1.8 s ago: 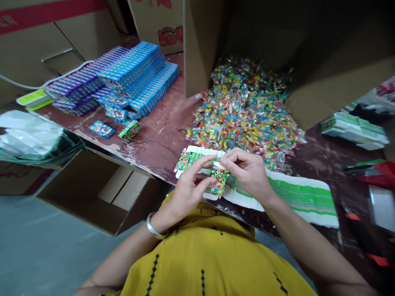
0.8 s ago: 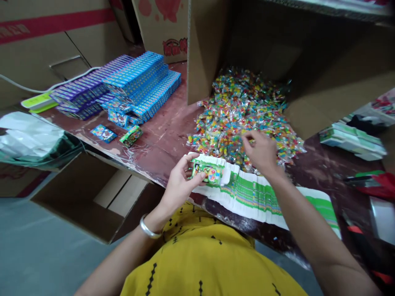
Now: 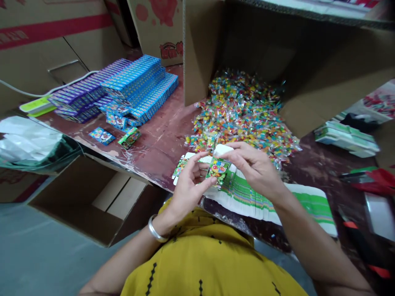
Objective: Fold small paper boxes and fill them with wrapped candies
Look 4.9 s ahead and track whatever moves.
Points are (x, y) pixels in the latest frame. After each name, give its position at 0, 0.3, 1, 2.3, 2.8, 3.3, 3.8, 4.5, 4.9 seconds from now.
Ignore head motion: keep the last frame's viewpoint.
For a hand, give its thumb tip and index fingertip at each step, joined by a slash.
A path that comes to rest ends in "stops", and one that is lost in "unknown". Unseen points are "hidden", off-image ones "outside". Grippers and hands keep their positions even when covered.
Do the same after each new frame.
small green printed paper box: (218, 171) (215, 173) (211, 181) (212, 179) (205, 172) (136, 136) (134, 140) stops
small green printed paper box: hidden hidden hidden hidden hidden (180, 168) (181, 168) (187, 180) (204, 184)
left hand: (218, 179)/(209, 157) (218, 181)/(213, 158) (214, 179)/(204, 161) (213, 182)/(209, 160) (209, 174)/(201, 162) (138, 140)/(133, 139) (184, 179)/(175, 158) (186, 180)/(197, 170) (204, 193)/(215, 178)
right hand: (230, 159)/(221, 158) (221, 173)/(223, 153) (216, 168)/(219, 154) (212, 164)/(217, 167) (204, 187)/(205, 158) (218, 172)/(217, 150) (192, 156)/(193, 159) (203, 157)/(198, 155) (215, 188)/(208, 176)

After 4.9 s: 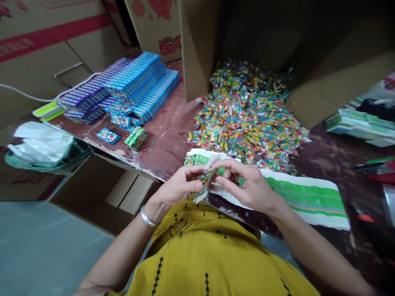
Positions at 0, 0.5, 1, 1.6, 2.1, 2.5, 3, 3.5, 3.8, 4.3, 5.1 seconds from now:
small green printed paper box: (207, 178) (218, 173) (220, 180) (217, 181) (216, 180) (211, 180) (197, 157) (197, 158) (205, 159) (212, 165) (219, 172)
colorful candy in clear wrapper: hidden hidden hidden hidden hidden hidden hidden (231, 149) (237, 143) (221, 156) hidden
left hand: (207, 187)/(218, 173) (217, 172)/(214, 172) (222, 182)/(217, 168) (218, 181)/(209, 163) (216, 181)/(215, 165) (212, 174)/(202, 166) (199, 165)/(197, 156) (197, 164)/(195, 158) (202, 167)/(202, 155) (210, 170)/(214, 160) (222, 175)/(210, 157)
right hand: (218, 182)/(211, 171) (222, 176)/(226, 168) (226, 170)/(224, 169) (217, 165)/(222, 165) (218, 169)/(223, 172) (219, 166)/(217, 162) (242, 130)/(241, 133) (232, 147)/(227, 150) (243, 144)/(240, 147) (225, 156)/(224, 161) (222, 158)/(228, 152)

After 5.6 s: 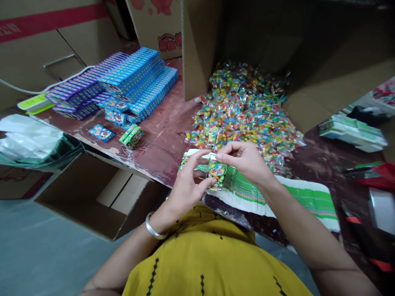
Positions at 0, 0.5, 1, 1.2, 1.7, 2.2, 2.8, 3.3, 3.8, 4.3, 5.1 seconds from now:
small green printed paper box: (217, 173) (214, 174) (200, 163) (147, 139) (137, 138) stops
small green printed paper box: hidden hidden hidden (184, 165) (184, 165) (184, 165) (187, 167) (180, 172) (196, 176) (198, 167) (211, 180)
left hand: (216, 180)/(210, 154) (215, 179)/(213, 158) (201, 164)/(194, 158) (153, 143)/(146, 144) (161, 147)/(146, 130) (187, 178)/(181, 150) (188, 179)/(182, 152) (182, 166)/(185, 170) (199, 183)/(209, 166) (202, 168)/(207, 167) (210, 175)/(207, 162)
right hand: (215, 157)/(220, 160) (217, 157)/(222, 165) (204, 179)/(204, 145) (214, 168)/(217, 137) (219, 159)/(213, 152) (190, 148)/(191, 150) (188, 162)/(192, 156) (191, 157)/(195, 158) (210, 177)/(205, 173) (213, 167)/(212, 159) (215, 167)/(214, 162)

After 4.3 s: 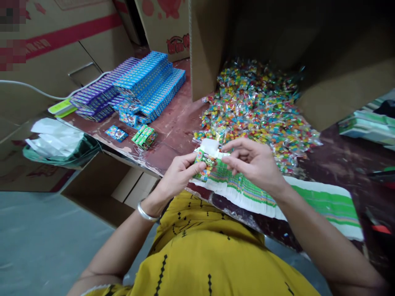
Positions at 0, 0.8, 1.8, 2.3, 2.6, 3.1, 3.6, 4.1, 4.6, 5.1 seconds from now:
small green printed paper box: (206, 164) (219, 178) (216, 178) (211, 171) (198, 155) (212, 156) (219, 164) (219, 170) (217, 167) (212, 166)
colorful candy in clear wrapper: hidden hidden hidden hidden (242, 138) (239, 128) hidden hidden hidden hidden
left hand: (210, 167)/(215, 165) (217, 174)/(215, 161) (215, 176)/(213, 156) (204, 167)/(195, 162) (201, 165)/(197, 151) (214, 166)/(213, 152) (220, 167)/(216, 153) (220, 172)/(217, 158) (218, 170)/(205, 152) (212, 167)/(208, 151)
right hand: (220, 165)/(219, 158) (223, 166)/(222, 161) (220, 159)/(225, 166) (244, 137)/(241, 136) (242, 143)/(238, 133) (247, 126)/(245, 128) (224, 149)/(215, 149) (221, 159)/(220, 161) (216, 156)/(221, 154) (211, 170)/(211, 154)

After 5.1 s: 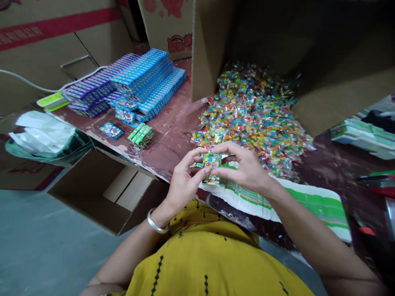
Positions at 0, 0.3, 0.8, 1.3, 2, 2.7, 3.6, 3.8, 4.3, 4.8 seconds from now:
small green printed paper box: (212, 168) (207, 163) (145, 132) (148, 138) stops
small green printed paper box: hidden hidden (192, 162) (192, 162) (192, 162) (192, 162) (201, 173) (197, 172) (211, 164) (219, 177)
left hand: (211, 169)/(207, 152) (207, 165)/(200, 150) (148, 136)/(143, 136) (196, 164)/(186, 156) (198, 167)/(188, 162) (196, 166)/(185, 161) (200, 181)/(207, 166) (197, 177)/(207, 161) (210, 168)/(212, 166) (217, 176)/(213, 160)
right hand: (210, 171)/(210, 155) (206, 176)/(202, 147) (222, 162)/(221, 135) (216, 139)/(214, 142) (198, 150)/(197, 151) (194, 153)/(196, 154) (213, 175)/(203, 164) (217, 185)/(203, 159) (221, 168)/(222, 157) (222, 167)/(221, 156)

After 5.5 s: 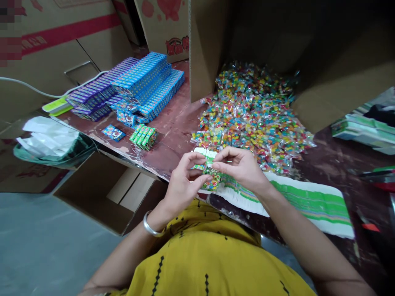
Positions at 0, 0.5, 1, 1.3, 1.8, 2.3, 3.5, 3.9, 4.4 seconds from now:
small green printed paper box: (211, 177) (208, 177) (192, 171) (173, 157) (174, 157) (194, 159) (213, 168) (215, 169) (204, 162)
left hand: (212, 177)/(202, 160) (211, 172)/(206, 161) (192, 174)/(189, 158) (176, 163)/(172, 159) (175, 158)/(172, 157) (194, 161)/(194, 155) (215, 169)/(202, 152) (215, 172)/(206, 152) (205, 162)/(197, 146)
right hand: (212, 166)/(217, 163) (209, 183)/(209, 164) (209, 163)/(205, 145) (192, 140)/(195, 132) (200, 133)/(198, 135) (207, 138)/(210, 143) (215, 156)/(219, 149) (213, 153)/(219, 155) (206, 175)/(200, 147)

